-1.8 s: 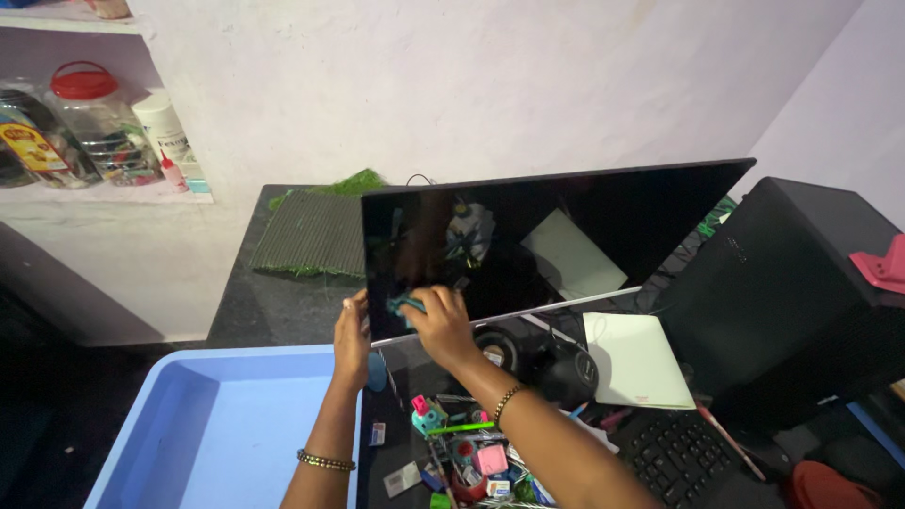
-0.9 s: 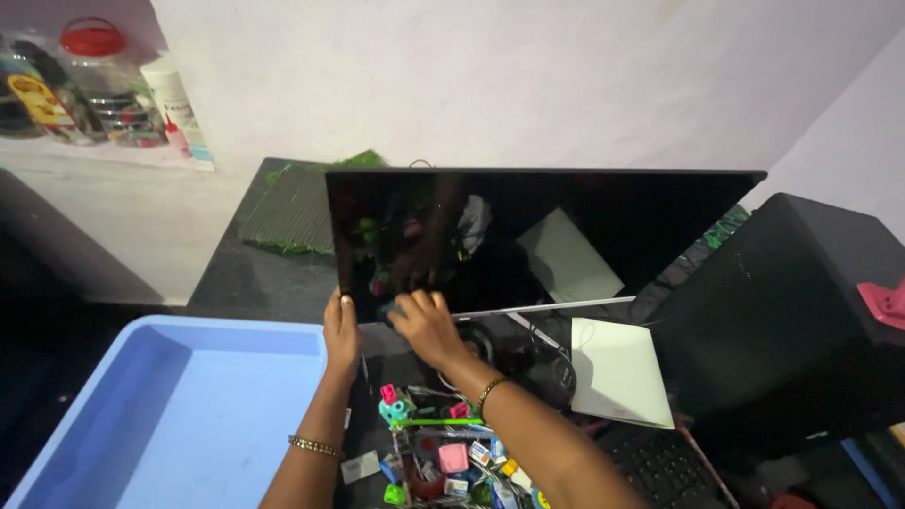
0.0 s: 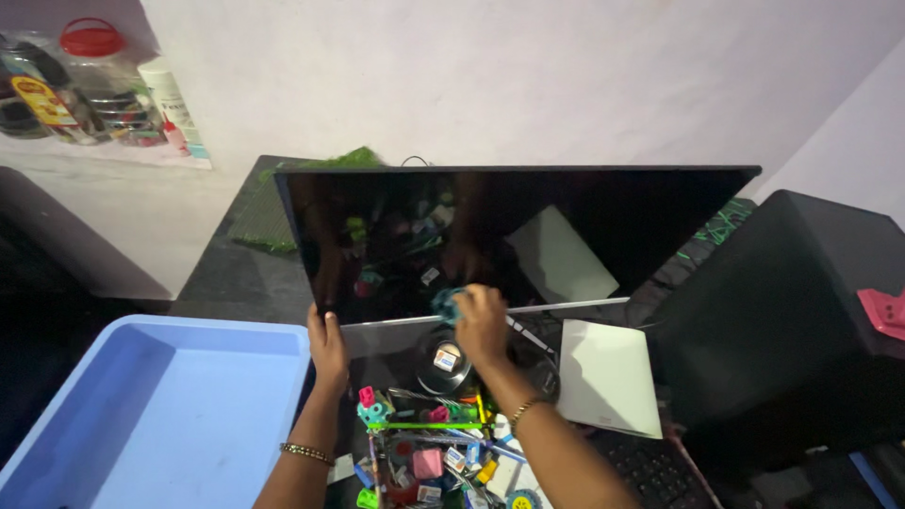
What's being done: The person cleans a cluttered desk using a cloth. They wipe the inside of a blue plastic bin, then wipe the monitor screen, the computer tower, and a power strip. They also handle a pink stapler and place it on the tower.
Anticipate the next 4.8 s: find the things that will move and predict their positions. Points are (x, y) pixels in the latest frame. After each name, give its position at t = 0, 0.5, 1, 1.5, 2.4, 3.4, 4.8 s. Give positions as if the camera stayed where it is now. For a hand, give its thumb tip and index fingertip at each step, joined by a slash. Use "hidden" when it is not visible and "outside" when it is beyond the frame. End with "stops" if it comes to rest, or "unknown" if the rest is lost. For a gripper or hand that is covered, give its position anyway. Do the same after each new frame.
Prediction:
teal cloth: (447, 304) (485, 299) (511, 299) (546, 290) (530, 286) (574, 303) (626, 262)
black computer monitor: (495, 242) (493, 244) (485, 240) (484, 240) (476, 241) (477, 238) (468, 240)
left hand: (331, 316)/(318, 301) (378, 330)/(340, 329) (424, 336)/(405, 321) (441, 342)/(414, 320) (442, 334)/(422, 317) stops
right hand: (462, 312)/(452, 294) (496, 307)/(494, 289) (521, 309)/(516, 291) (555, 300)/(551, 285) (545, 297)/(540, 281) (579, 303)/(589, 289) (627, 264)/(668, 250)

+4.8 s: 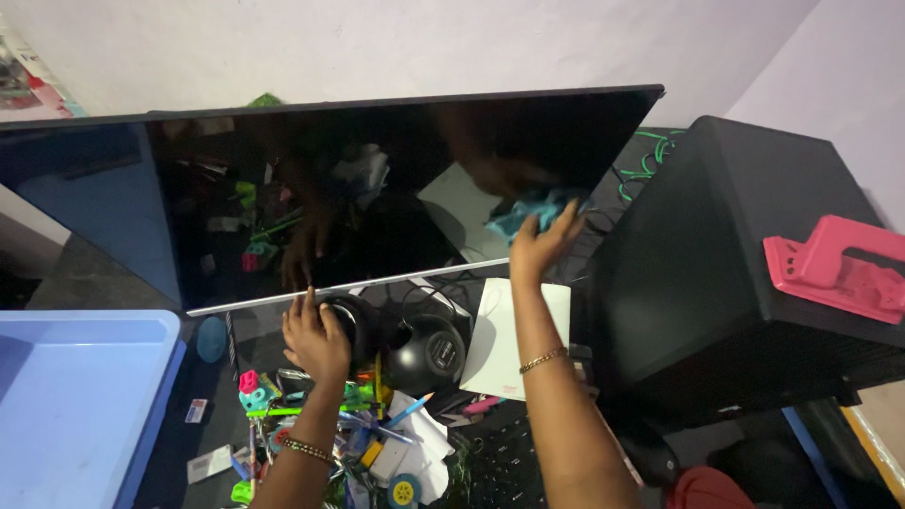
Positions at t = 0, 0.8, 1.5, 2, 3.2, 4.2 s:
teal cloth: (532, 215) (596, 159) (534, 248) (488, 263) (401, 271) (370, 258)
black computer monitor: (346, 202) (345, 205) (351, 202) (357, 200) (407, 202) (397, 204)
left hand: (326, 306)/(312, 289) (327, 308)/(312, 291) (328, 311)/(312, 291) (322, 319)/(311, 296) (272, 343)/(279, 331) (358, 336)/(337, 308)
right hand: (533, 217)/(574, 199) (593, 173)/(638, 136) (544, 248)/(552, 242) (511, 244)/(493, 243) (417, 249)/(398, 242) (389, 257)/(369, 240)

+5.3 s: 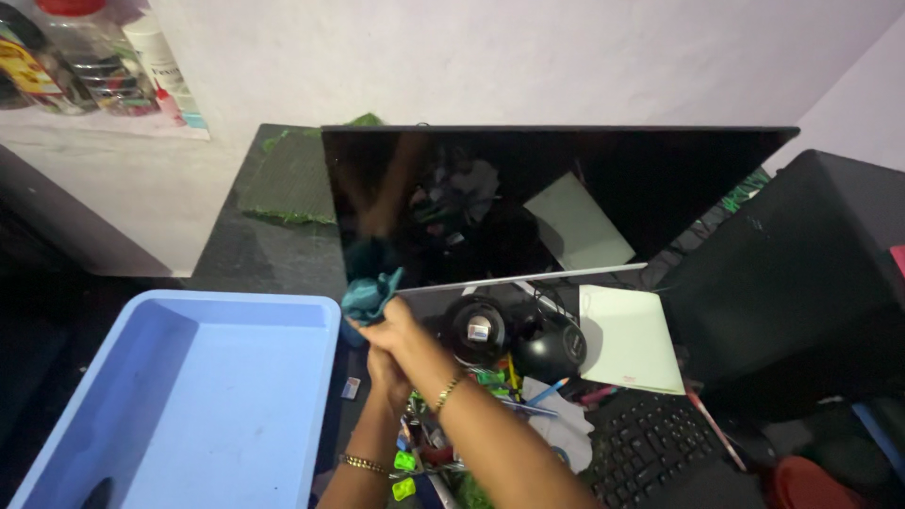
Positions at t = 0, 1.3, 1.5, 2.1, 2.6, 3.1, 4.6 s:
teal cloth: (369, 296) (552, 276) (550, 277) (542, 267) (532, 250) (526, 243) (526, 244)
black computer monitor: (526, 206) (503, 210) (503, 210) (495, 198) (487, 182) (485, 169) (483, 133)
left hand: (373, 328)/(398, 314) (397, 287)/(414, 275) (393, 283)/(413, 276) (395, 264)/(413, 261) (393, 241)/(411, 232) (388, 232)/(405, 227) (488, 253)/(507, 252)
right hand: (376, 281)/(366, 284) (563, 266)/(547, 255) (561, 271)/(541, 263) (557, 257)/(536, 250) (542, 240)/(522, 233) (538, 235)/(520, 231) (534, 249)/(531, 239)

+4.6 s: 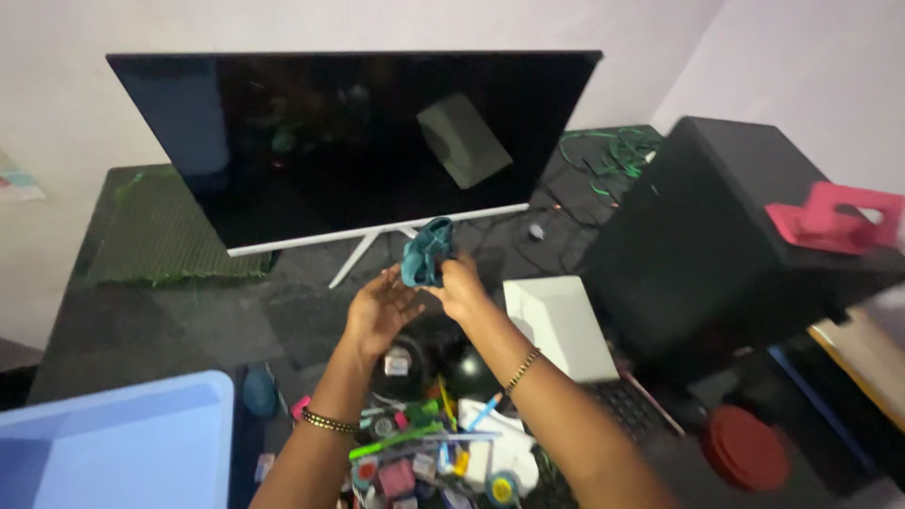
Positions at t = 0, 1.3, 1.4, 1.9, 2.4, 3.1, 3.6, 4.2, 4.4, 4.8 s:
teal cloth: (426, 253) (722, 368) (772, 358) outside outside (864, 243) (858, 242) (871, 235) (887, 234) outside
pink hole punch (stapler): (837, 219) (837, 219) (837, 219) (881, 217) (712, 206) (567, 348) (560, 369) (572, 370) (571, 373) (568, 380)
left hand: (385, 272)/(407, 266) (648, 341)/(649, 321) (698, 320)/(695, 295) (861, 233)/(823, 203) (699, 220)/(672, 197) (564, 354)/(544, 341) (563, 377)/(536, 380) (575, 371)/(537, 372) (657, 343)/(615, 318) (861, 252)/(859, 230)
right hand: (435, 257)/(430, 247) (750, 382)/(750, 356) (806, 374)/(804, 348) outside outside (886, 258)/(875, 243) (882, 259)/(870, 242) (868, 246)/(881, 238) (890, 234)/(894, 231) outside

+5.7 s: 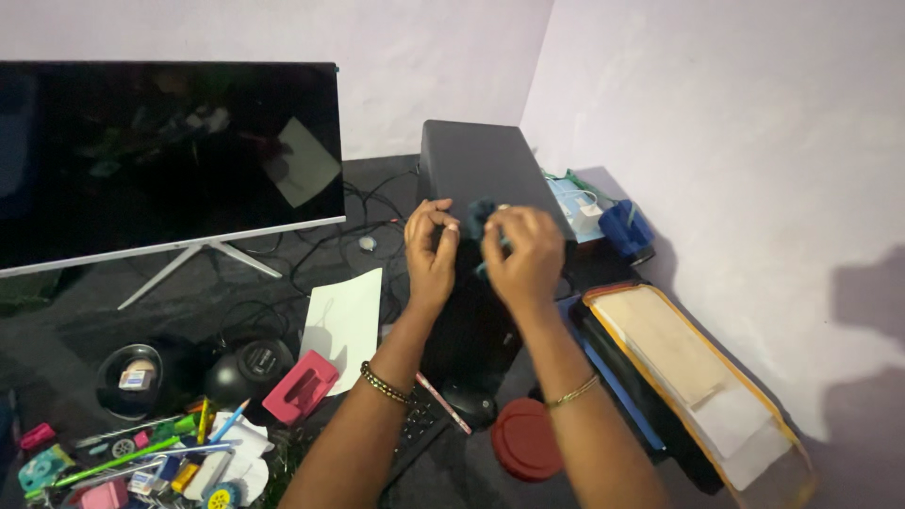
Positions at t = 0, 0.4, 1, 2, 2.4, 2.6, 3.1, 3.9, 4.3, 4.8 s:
teal cloth: (482, 223) (470, 219) (483, 189) (499, 172) (445, 190) (428, 166) (423, 127) (480, 135) (453, 177) (486, 214)
left hand: (452, 228)/(453, 225) (453, 226)/(450, 225) (447, 228)/(441, 218) (449, 234)/(419, 201) (452, 231)/(421, 198) (454, 228)/(436, 198) (451, 228)/(462, 220) stops
right hand: (491, 223)/(492, 218) (484, 219)/(481, 205) (493, 205)/(490, 182) (511, 187)/(500, 163) (470, 212)/(442, 186) (452, 189)/(422, 172) (440, 146)/(420, 130) (490, 152)/(481, 131) (475, 195)/(455, 174) (484, 265)/(474, 224)

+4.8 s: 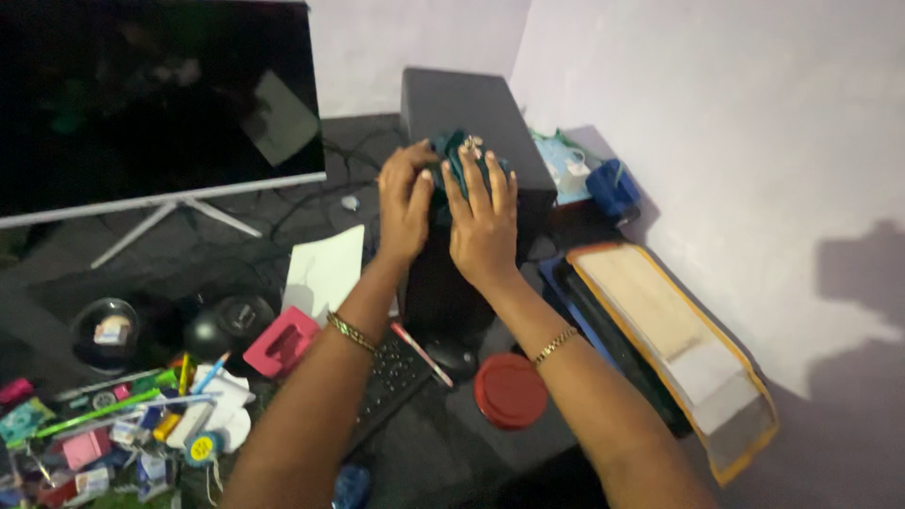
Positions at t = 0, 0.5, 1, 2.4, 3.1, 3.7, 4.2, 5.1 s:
teal cloth: (458, 153) (458, 242) (470, 241) (455, 258) (465, 173) (514, 147) (534, 122) (521, 137)
left hand: (426, 176)/(433, 159) (422, 172)/(434, 165) (428, 178)/(436, 164) (434, 178)/(438, 165) (429, 193)/(433, 172) (430, 175)/(427, 157) (453, 142)/(444, 146) (445, 153)/(441, 158)
right hand: (457, 207)/(446, 164) (457, 274)/(449, 258) (459, 272)/(453, 251) (429, 299)/(433, 271) (461, 213)/(475, 175) (528, 145)/(516, 145) (537, 145)/(536, 128) (509, 134)/(487, 139)

